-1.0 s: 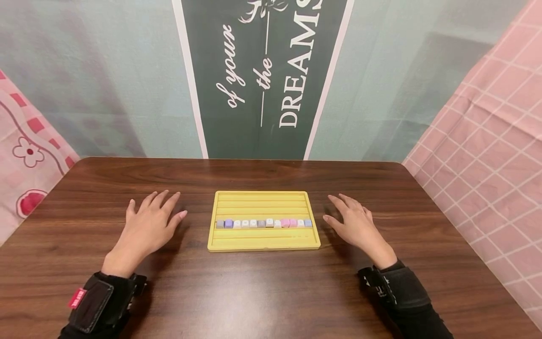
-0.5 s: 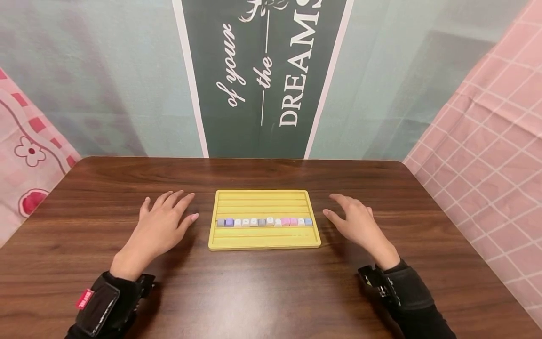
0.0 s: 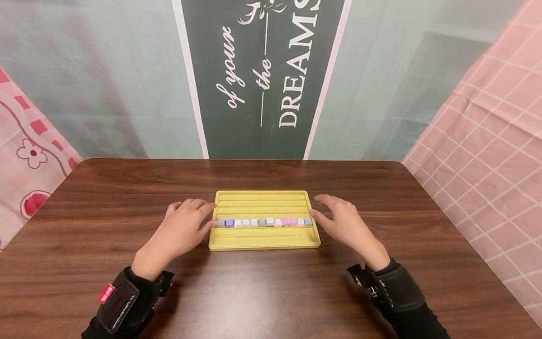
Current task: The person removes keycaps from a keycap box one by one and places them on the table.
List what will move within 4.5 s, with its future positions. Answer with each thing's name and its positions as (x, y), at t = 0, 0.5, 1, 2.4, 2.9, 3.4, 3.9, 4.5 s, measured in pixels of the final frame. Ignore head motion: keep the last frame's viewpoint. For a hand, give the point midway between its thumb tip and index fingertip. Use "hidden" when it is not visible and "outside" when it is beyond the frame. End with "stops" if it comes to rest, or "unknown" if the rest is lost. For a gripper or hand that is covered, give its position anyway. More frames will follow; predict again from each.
gray keycap: (221, 223) (221, 223) (223, 223) (219, 224) (218, 236) (217, 255) stops
left hand: (218, 217) (225, 223) (228, 226) (222, 227) (221, 244) (218, 259) stops
right hand: (319, 207) (298, 212) (295, 228) (321, 230) stops

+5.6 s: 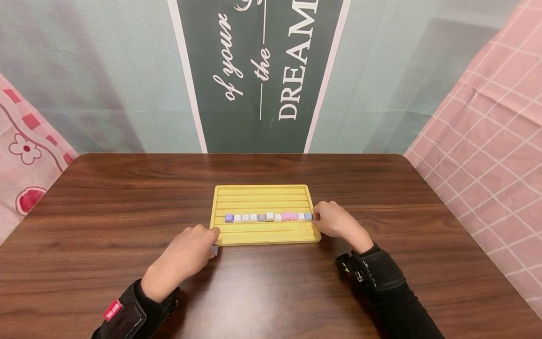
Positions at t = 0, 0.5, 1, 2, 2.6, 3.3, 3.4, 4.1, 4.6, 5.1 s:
purple keycap: (229, 218) (229, 218) (229, 218) (230, 218) (229, 218) (229, 223) (229, 226) (231, 243) (226, 251) (226, 252)
left hand: (215, 252) (222, 243) (228, 230) (232, 222) (232, 222) (230, 226) (230, 229) (232, 244) (226, 251) (226, 253)

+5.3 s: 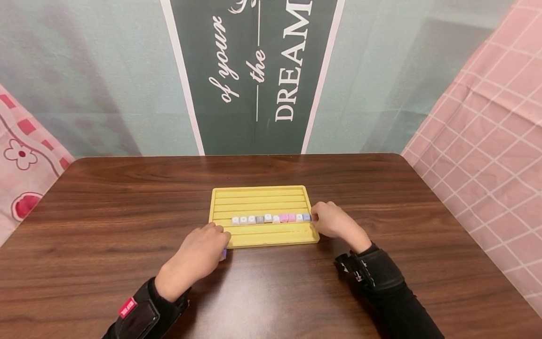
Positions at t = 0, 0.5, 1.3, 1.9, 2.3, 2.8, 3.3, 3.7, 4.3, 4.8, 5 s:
left hand: (224, 256) (223, 255) (223, 253) (225, 247) (228, 242) (233, 235) (239, 226) stops

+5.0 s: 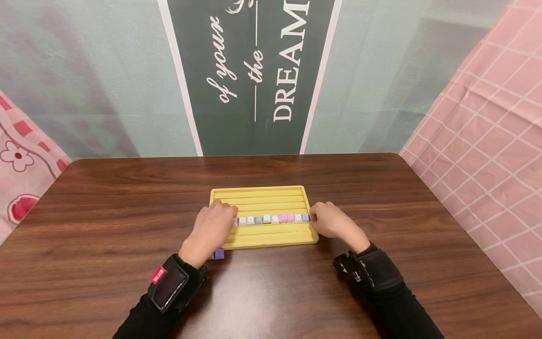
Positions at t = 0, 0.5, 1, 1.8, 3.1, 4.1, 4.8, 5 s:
white keycap: (235, 221) (235, 221) (235, 221) (234, 226) (231, 246) (231, 257) stops
left hand: (234, 224) (235, 223) (236, 223) (232, 227) (230, 247) (231, 256) stops

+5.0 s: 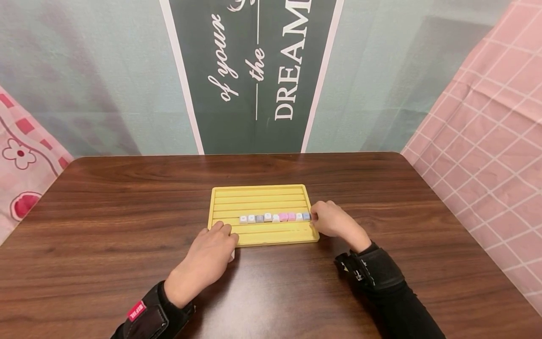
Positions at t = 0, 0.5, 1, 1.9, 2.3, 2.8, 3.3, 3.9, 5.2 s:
left hand: (232, 254) (233, 253) (233, 253) (231, 252) (231, 252) (232, 252) (232, 249) (233, 244) (246, 225)

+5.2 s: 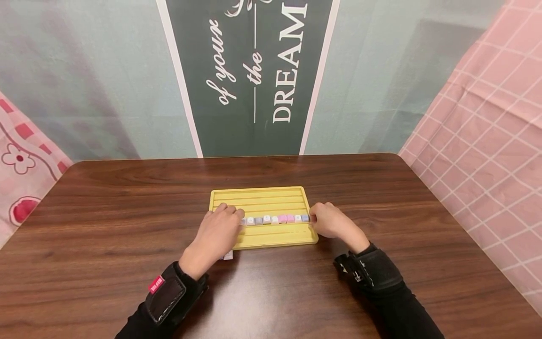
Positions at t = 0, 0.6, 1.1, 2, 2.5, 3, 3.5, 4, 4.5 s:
white keycap: (244, 221) (245, 222) (246, 222) hidden hidden (246, 222) (244, 222) (243, 229) (242, 238)
left hand: (245, 227) (247, 226) (243, 224) (242, 222) (241, 222) (240, 224) (238, 224) (238, 230) (239, 238)

